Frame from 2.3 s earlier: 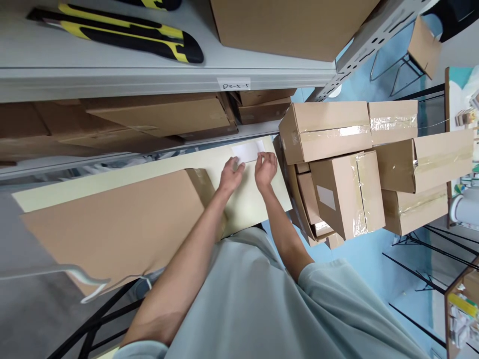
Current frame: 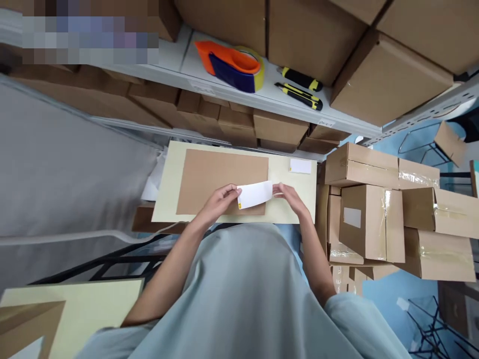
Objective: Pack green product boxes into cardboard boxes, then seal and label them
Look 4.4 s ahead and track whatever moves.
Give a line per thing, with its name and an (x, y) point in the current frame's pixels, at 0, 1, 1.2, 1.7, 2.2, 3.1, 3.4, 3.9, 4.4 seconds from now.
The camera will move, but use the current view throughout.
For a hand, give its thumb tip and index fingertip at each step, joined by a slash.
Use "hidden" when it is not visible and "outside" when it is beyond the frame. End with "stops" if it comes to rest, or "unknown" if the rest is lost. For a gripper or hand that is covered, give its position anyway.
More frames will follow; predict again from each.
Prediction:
white adhesive label: (255, 194) (130, 204) (114, 202) (112, 195) (114, 187) (70, 221) (74, 220) (88, 202) (106, 200)
left hand: (244, 190)/(239, 196) (101, 206)/(133, 206) (77, 211)/(122, 207) (82, 202)/(113, 201) (89, 195)/(120, 194) (68, 212)/(80, 218) (62, 213)/(99, 207) (74, 220)/(115, 218) (85, 226)/(110, 223)
right hand: (278, 182)/(271, 189) (154, 209)/(181, 210) (144, 205)/(173, 208) (145, 201)/(172, 199) (143, 195)/(171, 194) (93, 211)/(134, 199) (93, 208)/(139, 210) (106, 187)/(151, 193) (130, 184)/(167, 185)

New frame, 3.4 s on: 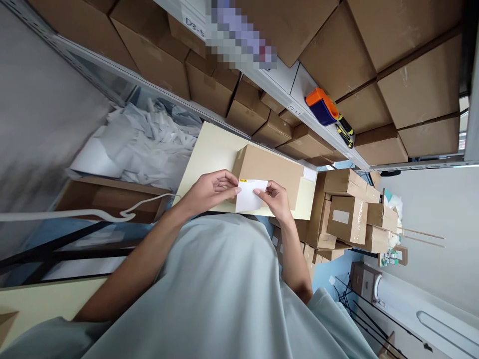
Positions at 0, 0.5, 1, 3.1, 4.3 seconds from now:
white adhesive label: (251, 195) (255, 184) (260, 184) (267, 186) (280, 191)
left hand: (243, 189)/(235, 187) (242, 196)/(240, 197) (244, 201)/(239, 201) unknown
right hand: (253, 189)/(259, 193) (264, 175)/(266, 182) (267, 175)/(268, 178) (279, 193)/(277, 198) (289, 194)/(285, 196)

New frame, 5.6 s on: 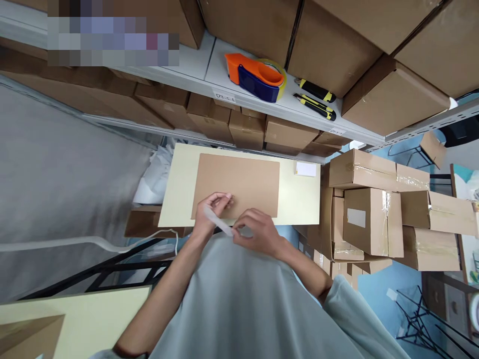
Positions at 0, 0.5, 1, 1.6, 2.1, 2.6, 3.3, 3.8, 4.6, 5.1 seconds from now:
white adhesive label: (219, 221) (235, 196) (234, 192) (237, 189) stops
left hand: (234, 195)/(230, 198) (223, 195)/(224, 199) (226, 191)/(226, 194) (228, 189)/(229, 193) (228, 190)/(230, 192) (229, 190)/(231, 192) (225, 192)/(225, 188) (237, 194)/(241, 177) (236, 196)/(238, 176) (233, 191)/(238, 174)
right hand: (232, 229)/(233, 232) (247, 200)/(250, 203) (246, 193)/(246, 195) (250, 189)/(249, 192) (251, 190)/(248, 193) (250, 189)/(249, 192) (249, 192)/(253, 192) (240, 191)/(242, 176) stops

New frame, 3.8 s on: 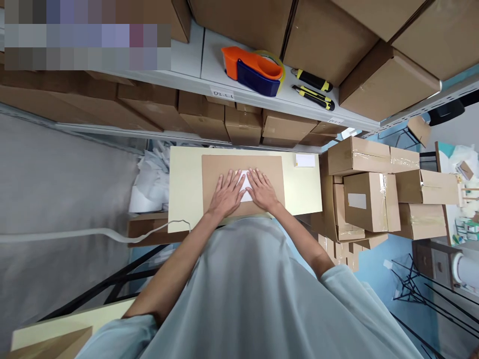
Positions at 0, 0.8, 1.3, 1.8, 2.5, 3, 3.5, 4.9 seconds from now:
brown cardboard box: (243, 184) (243, 184) (243, 184) (243, 184) (243, 184) (241, 181) (240, 179) (236, 176)
white adhesive label: (245, 185) (245, 185) (245, 185) (245, 185) (245, 185) (243, 182) (242, 178) (228, 178)
orange and blue tape dispenser: (254, 71) (254, 71) (254, 71) (254, 71) (254, 71) (254, 71) (254, 71) (248, 176)
left hand: (245, 190)/(245, 173) (244, 193)/(242, 173) (240, 188)/(243, 171) (241, 183)/(242, 166) (240, 187)/(239, 169) (207, 202)/(199, 191) (207, 199)/(196, 189) (231, 189)/(236, 184)
right hand: (247, 188)/(246, 172) (247, 188)/(248, 172) (248, 188)/(247, 173) (246, 184)/(246, 168) (248, 186)/(248, 170) (278, 198)/(282, 188) (275, 196)/(278, 187) (241, 187)/(244, 174)

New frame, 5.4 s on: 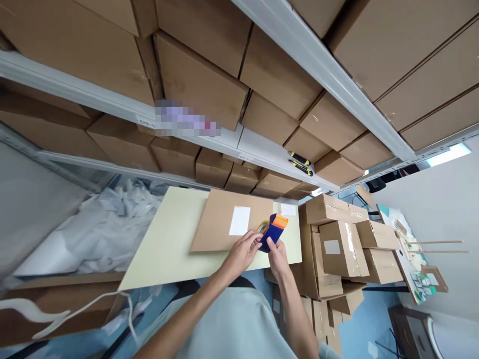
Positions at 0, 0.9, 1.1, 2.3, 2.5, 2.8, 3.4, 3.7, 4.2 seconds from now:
brown cardboard box: (234, 221) (230, 212) (230, 209) (227, 205) stops
white adhesive label: (239, 220) (236, 214) (234, 210) stops
orange and blue tape dispenser: (272, 231) (284, 229) (275, 238) (273, 255) (272, 257) (270, 262) (269, 269) (277, 252) (268, 232)
left hand: (259, 242)/(264, 239) (260, 242)/(256, 224) (245, 246)/(248, 225) (262, 266)/(263, 264) (262, 269)/(263, 266) (260, 274)/(261, 270) (252, 282)/(250, 272) (231, 280)/(223, 274) (229, 265)/(219, 260)
right hand: (267, 237)/(260, 234) (286, 235)/(283, 229) (277, 245)/(276, 238) (276, 265)/(276, 260) (275, 268)/(276, 263) (274, 274)/(276, 268) (274, 281)/(277, 273) (280, 264)/(283, 257) (270, 244)/(272, 238)

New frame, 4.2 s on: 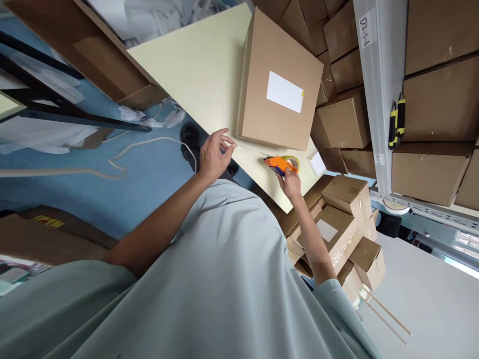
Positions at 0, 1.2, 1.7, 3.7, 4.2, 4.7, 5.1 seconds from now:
brown cardboard box: (281, 85) (281, 85) (281, 85) (255, 97) (256, 96) (257, 122) (245, 105)
white adhesive label: (285, 92) (285, 92) (285, 92) (267, 102) (268, 103) (267, 128) (252, 112)
orange and blue tape dispenser: (282, 165) (281, 158) (277, 159) hidden (263, 180) (299, 184) (265, 166)
left hand: (233, 146)/(228, 131) (242, 139)/(234, 125) (229, 129)/(219, 112) (304, 153)/(308, 142) (298, 149)/(300, 148) (280, 181)/(279, 184) (275, 153)/(281, 142)

